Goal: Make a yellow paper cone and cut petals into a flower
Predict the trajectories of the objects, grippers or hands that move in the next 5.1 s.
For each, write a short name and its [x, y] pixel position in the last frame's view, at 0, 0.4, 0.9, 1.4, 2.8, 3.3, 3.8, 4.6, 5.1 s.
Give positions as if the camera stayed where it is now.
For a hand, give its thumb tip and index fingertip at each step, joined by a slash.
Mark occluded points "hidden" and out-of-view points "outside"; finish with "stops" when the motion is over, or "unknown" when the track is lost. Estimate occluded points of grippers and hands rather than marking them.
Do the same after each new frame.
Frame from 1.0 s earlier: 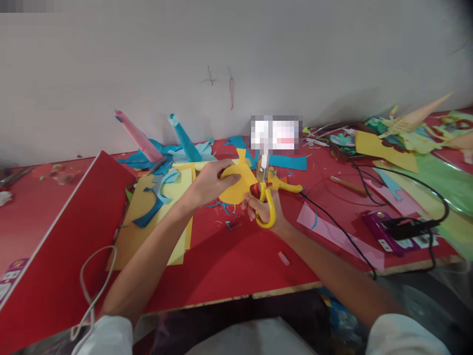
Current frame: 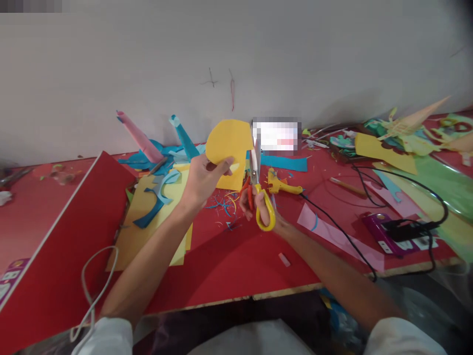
scissors with red and yellow handles: [256, 187] [247, 195] [246, 195] [249, 193] stops
yellow paper flower cutout: [228, 144] [214, 133] [219, 137] [223, 140] [227, 145] [227, 147] [229, 148] [223, 155] [227, 160]
left hand: [237, 157]/[228, 166] [230, 147]/[221, 160] [232, 154]/[227, 165] [231, 159]/[229, 169] [236, 153]/[230, 161] [231, 153]/[218, 156] [232, 156]/[221, 156] [226, 152]/[210, 137] [228, 158]/[217, 142]
right hand: [259, 193]/[243, 203] [248, 206]/[239, 210] [243, 205]/[240, 210] [246, 203]/[241, 207] [250, 203]/[243, 212] unknown

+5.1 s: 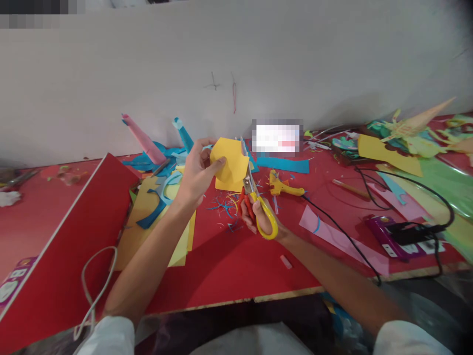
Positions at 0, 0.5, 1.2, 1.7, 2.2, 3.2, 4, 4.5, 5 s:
scissors with red and yellow handles: [251, 194] [251, 193] [252, 193] [253, 192] [265, 186] [268, 183] [247, 196] stops
yellow paper flower cutout: [228, 162] [233, 165] [236, 164] [236, 164] [234, 183] [226, 141] [222, 134] [229, 141] [227, 141]
left hand: [229, 160]/[218, 144] [232, 162]/[222, 146] [234, 164]/[229, 145] [236, 164]/[227, 145] [233, 181]/[244, 158] [238, 159]/[229, 164] [229, 158]/[219, 171] [235, 162]/[228, 174] [236, 158]/[228, 171]
right hand: [253, 200]/[246, 215] [256, 198]/[247, 213] [254, 198]/[247, 214] [252, 199]/[249, 216] [248, 194]/[251, 201] [268, 191]/[250, 196] [243, 205]/[240, 212] stops

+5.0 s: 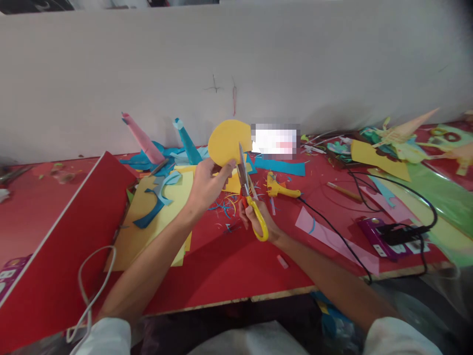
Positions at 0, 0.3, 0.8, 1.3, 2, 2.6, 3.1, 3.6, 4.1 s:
yellow paper flower cutout: [229, 143] [227, 143] [228, 144] [226, 146] [227, 148] [222, 150] [224, 153] [225, 155] [229, 161]
left hand: [237, 160]/[229, 172] [227, 151]/[216, 159] [230, 154]/[220, 159] [228, 153]/[214, 146] [232, 155]/[214, 143] [225, 149]/[211, 135] [229, 155]/[214, 139] [229, 160]/[216, 136] [229, 163]/[225, 140]
right hand: [244, 206]/[241, 212] [244, 206]/[242, 213] [250, 204]/[244, 213] [250, 206]/[245, 215] [254, 202]/[248, 217] stops

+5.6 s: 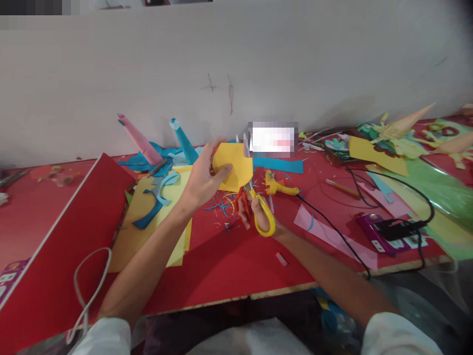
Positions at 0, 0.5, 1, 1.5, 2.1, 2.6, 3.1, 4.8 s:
scissors with red and yellow handles: [250, 192] [249, 193] [251, 192] [251, 189] [214, 217] stops
yellow paper flower cutout: [232, 166] [232, 166] [236, 168] [222, 171] [230, 178] [243, 182] [242, 187] [240, 186]
left hand: [231, 167]/[228, 141] [226, 160]/[221, 135] [227, 164]/[223, 140] [214, 152]/[224, 148] [227, 158]/[233, 151] [240, 179]/[236, 181] [241, 182]/[234, 185] outside/[341, 339]
right hand: [253, 198]/[242, 211] [253, 199]/[243, 212] [255, 196]/[245, 210] [253, 196]/[243, 207] [236, 201]/[234, 201] [251, 182]/[255, 192] [251, 183]/[250, 178] [250, 182]/[253, 188]

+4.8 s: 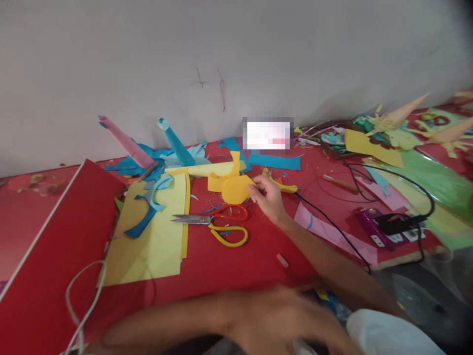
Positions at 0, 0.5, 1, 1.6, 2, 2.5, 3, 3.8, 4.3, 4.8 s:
yellow paper flower cutout: [236, 189] [242, 185] [238, 186] [237, 183] [241, 185] [234, 187] [227, 185] [243, 179] [239, 168] [237, 174]
left hand: outside/[351, 351] [233, 181]/[229, 188] [236, 182]/[216, 187] [241, 187]/[226, 195] [242, 192]/[229, 199] [231, 172]/[211, 184] [209, 156]/[212, 169] [248, 187]/[241, 166] [242, 186]/[237, 169] [226, 172]/[224, 182]
right hand: [247, 185]/[251, 191] [250, 181]/[253, 185] [252, 181]/[250, 179] [250, 181]/[246, 174] [249, 181]/[245, 179] [249, 191]/[243, 179] [245, 190]/[246, 194] [250, 191]/[249, 190] [255, 183]/[258, 183] [250, 182]/[253, 170]

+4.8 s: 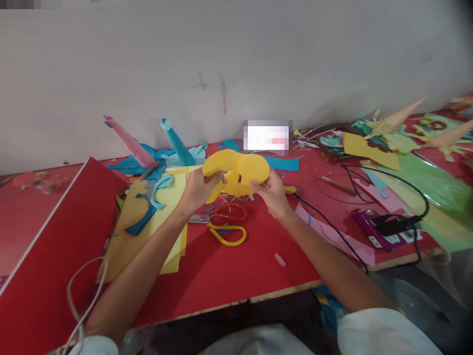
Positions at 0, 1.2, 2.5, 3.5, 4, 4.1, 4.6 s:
yellow paper flower cutout: [236, 173] [236, 180] [234, 176] [235, 175] [246, 180] [245, 181] [239, 174]
left hand: [224, 171]/[223, 180] [226, 180]/[229, 165] [220, 187]/[224, 161] [220, 185]/[220, 153] [242, 188]/[239, 160] [239, 184]/[233, 162] [237, 182]/[223, 163]
right hand: [248, 181]/[252, 169] [254, 178]/[250, 180] [253, 185]/[249, 165] [252, 185]/[249, 162] [245, 185]/[240, 168] [245, 186]/[240, 168] [248, 184]/[251, 159]

